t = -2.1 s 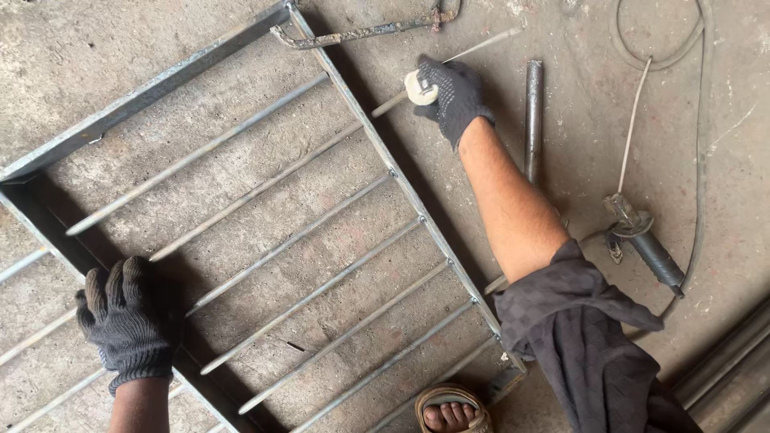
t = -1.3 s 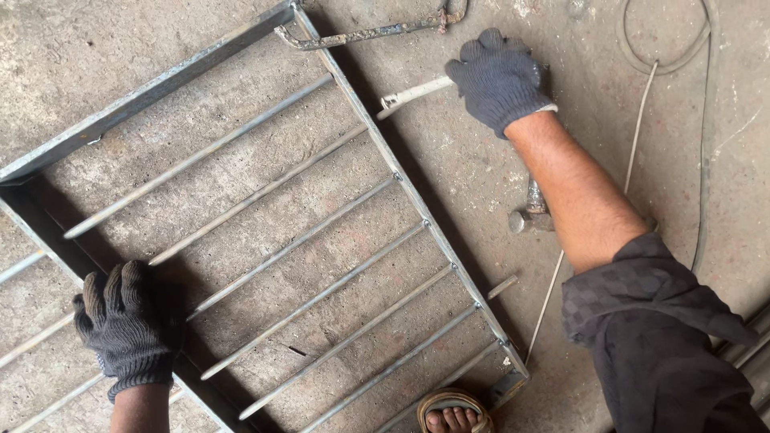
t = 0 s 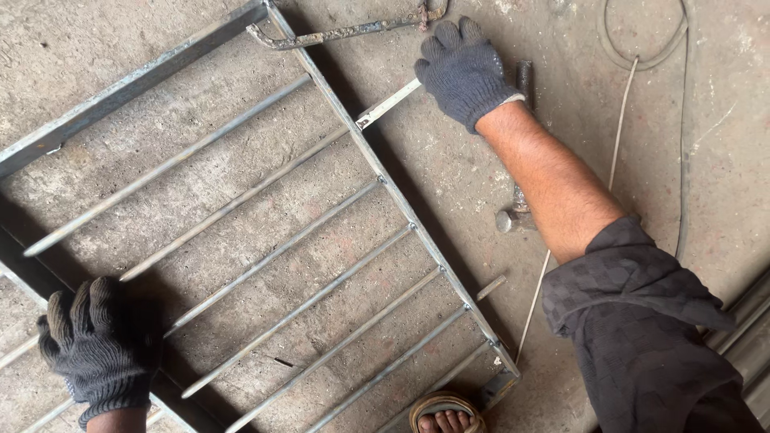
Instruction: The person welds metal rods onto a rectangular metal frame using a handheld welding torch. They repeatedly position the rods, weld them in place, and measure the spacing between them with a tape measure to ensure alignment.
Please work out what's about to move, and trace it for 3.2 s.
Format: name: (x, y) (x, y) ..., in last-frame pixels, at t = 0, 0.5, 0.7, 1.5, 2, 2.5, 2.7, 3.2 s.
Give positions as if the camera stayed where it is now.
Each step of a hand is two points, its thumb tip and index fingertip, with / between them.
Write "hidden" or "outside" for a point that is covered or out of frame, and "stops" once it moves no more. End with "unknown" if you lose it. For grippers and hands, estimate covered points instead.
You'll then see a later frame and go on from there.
small white tape measure: (416, 84) (417, 87) (418, 87) (417, 90) (425, 85) (369, 106) (151, 249) outside
left hand: (156, 296)/(126, 299) (155, 301)/(123, 303) (158, 299)/(124, 304) (158, 302)/(117, 294) (159, 305)/(110, 271) (146, 305)/(95, 274) outside outside
right hand: (439, 81)/(428, 63) (439, 86)/(433, 72) (438, 85)/(433, 71) (438, 88)/(435, 76) (437, 81)/(439, 77) (345, 157)/(349, 122) (161, 294)/(160, 242) outside

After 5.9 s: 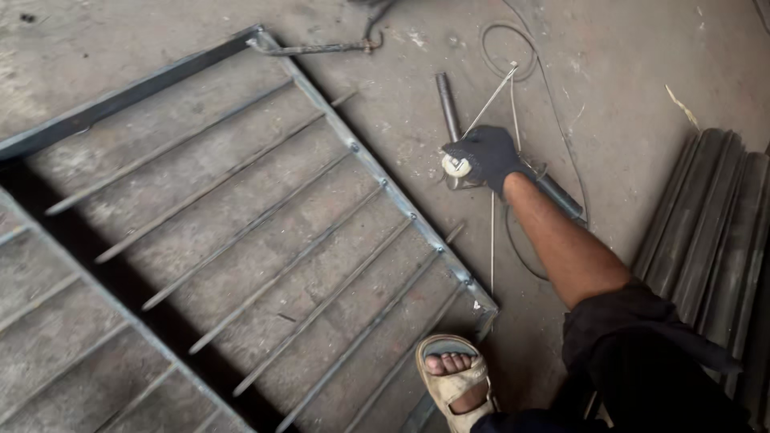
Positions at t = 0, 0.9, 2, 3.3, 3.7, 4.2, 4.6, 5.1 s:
small white tape measure: (456, 164) (376, 99) (361, 93) (385, 140) stops
welding electrode holder with cable: (551, 190) (551, 190) (551, 190) (542, 177) (534, 189) (487, 237) (446, 243) (445, 234)
left hand: (118, 351)/(52, 338) (225, 190)/(197, 184) (228, 188)/(220, 188) (229, 189)/(213, 188) (227, 186)/(214, 184) (233, 183)/(215, 183) stops
right hand: (446, 146)/(454, 150) (372, 85)/(374, 90) (361, 80)/(359, 84) (527, 153)/(553, 148) (518, 203)/(535, 181) (477, 263)/(468, 237) (442, 274)/(446, 233) (437, 263)/(442, 235)

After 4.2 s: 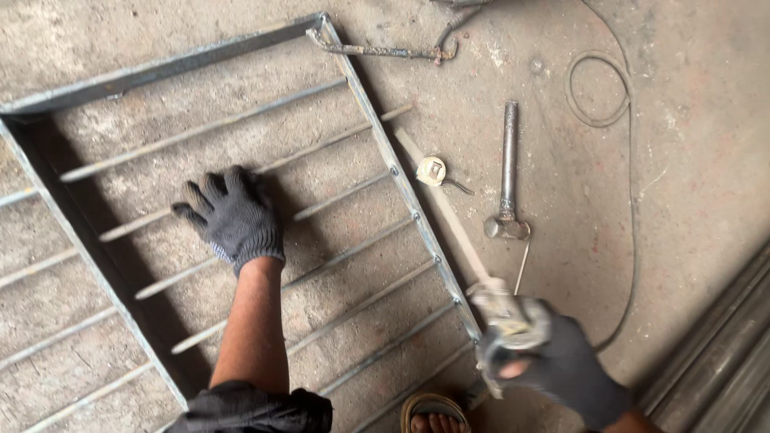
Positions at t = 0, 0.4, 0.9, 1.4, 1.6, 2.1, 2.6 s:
welding electrode holder with cable: (515, 327) (467, 309) (469, 297) (475, 299) (466, 297) stops
right hand: (495, 358)/(493, 314) (452, 344)/(469, 295) (450, 328)/(464, 293) (457, 330)/(476, 284) (457, 333)/(472, 287) stops

